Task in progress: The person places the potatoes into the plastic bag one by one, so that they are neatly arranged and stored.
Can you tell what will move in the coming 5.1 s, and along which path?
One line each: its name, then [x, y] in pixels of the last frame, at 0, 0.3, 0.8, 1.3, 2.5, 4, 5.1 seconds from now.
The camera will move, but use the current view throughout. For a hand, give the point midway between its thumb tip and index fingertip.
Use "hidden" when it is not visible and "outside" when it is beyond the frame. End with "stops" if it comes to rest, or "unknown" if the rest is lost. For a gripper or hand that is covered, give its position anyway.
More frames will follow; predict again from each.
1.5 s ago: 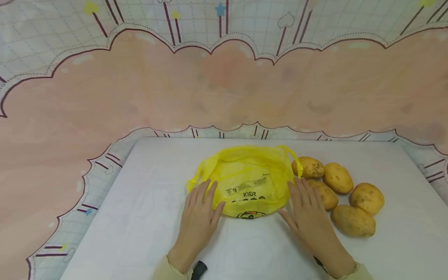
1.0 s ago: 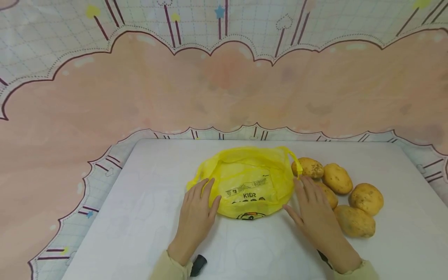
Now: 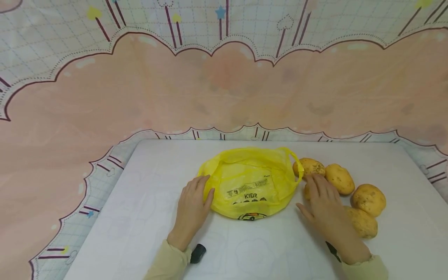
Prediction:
yellow potato: [321, 195] [321, 195] [321, 195] [320, 194] [318, 193] [321, 186] [307, 176]
right hand: [297, 190] [301, 189] [303, 189] [307, 189] [306, 191] [310, 185] [297, 173]

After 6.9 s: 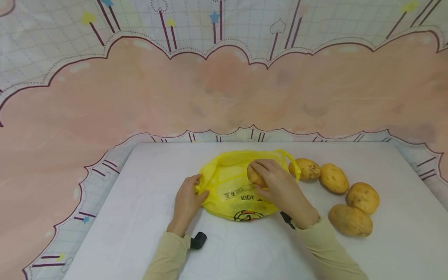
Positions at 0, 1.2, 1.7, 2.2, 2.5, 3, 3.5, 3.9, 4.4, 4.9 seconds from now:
yellow potato: [260, 175] [238, 173] [232, 172] stops
right hand: [249, 175] [227, 174] [221, 173] [217, 173] [215, 173] [215, 173] [214, 174] [216, 173] [223, 173] [235, 173]

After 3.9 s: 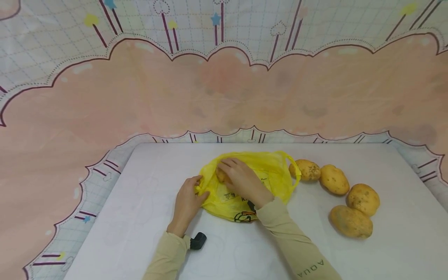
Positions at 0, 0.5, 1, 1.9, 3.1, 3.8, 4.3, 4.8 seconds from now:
right hand: [216, 174] [224, 174] [235, 173] [251, 169] [272, 161] [284, 159] [293, 158] [295, 162]

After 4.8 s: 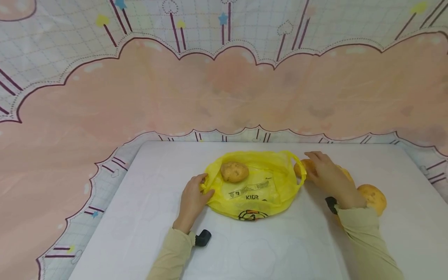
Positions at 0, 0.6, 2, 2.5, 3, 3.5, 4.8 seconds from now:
yellow potato: [309, 170] [308, 168] [306, 160] [303, 153] [294, 152] [282, 154] [263, 160]
right hand: [300, 162] [299, 168] [297, 161] [298, 154] [289, 153] [277, 155] [256, 162]

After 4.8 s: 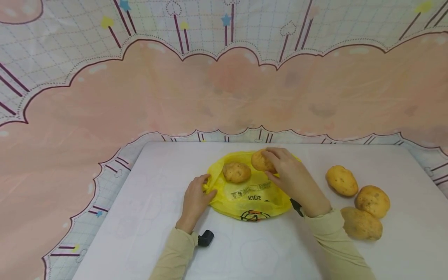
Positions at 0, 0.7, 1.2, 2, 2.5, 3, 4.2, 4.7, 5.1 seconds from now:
yellow potato: [265, 161] [263, 168] [264, 171] stops
right hand: [259, 163] [256, 169] [256, 170] [256, 171] [260, 170] [268, 168] [296, 160] [302, 159] [309, 158]

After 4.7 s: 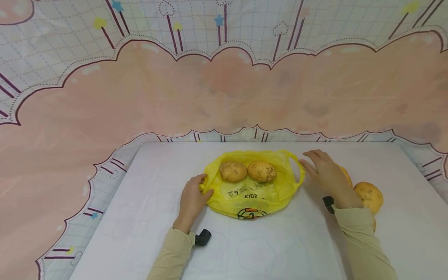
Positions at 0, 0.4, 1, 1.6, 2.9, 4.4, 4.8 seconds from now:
yellow potato: [341, 178] hidden hidden [335, 176] [328, 166] [296, 156] [283, 163]
right hand: [297, 158] [304, 157] [311, 161] [318, 165] [315, 161] [284, 153] [271, 160]

